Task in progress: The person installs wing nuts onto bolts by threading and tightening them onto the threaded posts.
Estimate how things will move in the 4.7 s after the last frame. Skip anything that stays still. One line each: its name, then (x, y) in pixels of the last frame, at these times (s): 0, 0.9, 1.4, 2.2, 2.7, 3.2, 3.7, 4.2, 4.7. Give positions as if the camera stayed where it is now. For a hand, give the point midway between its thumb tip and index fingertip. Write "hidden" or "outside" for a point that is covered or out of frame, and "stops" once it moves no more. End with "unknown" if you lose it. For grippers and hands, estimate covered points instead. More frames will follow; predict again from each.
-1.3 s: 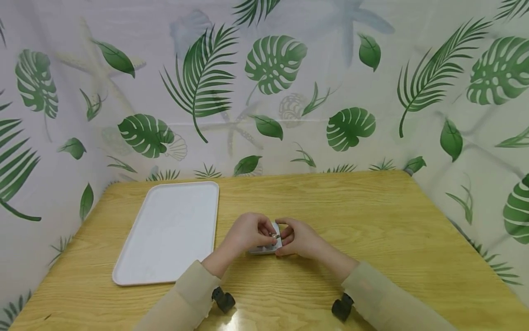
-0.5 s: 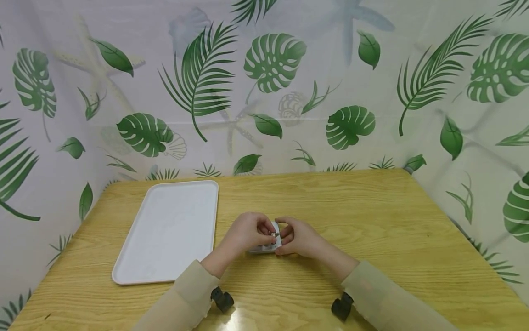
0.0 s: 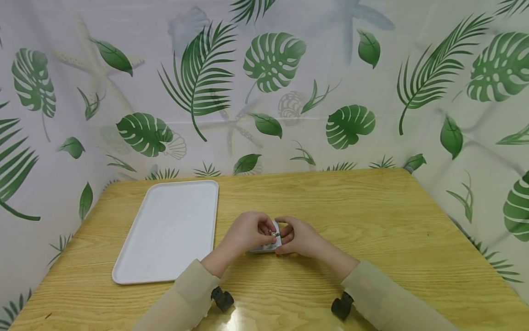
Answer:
left hand: (282, 231) (282, 231) (282, 231) (276, 224) (269, 218) (265, 216) (265, 227) (265, 231) (265, 231)

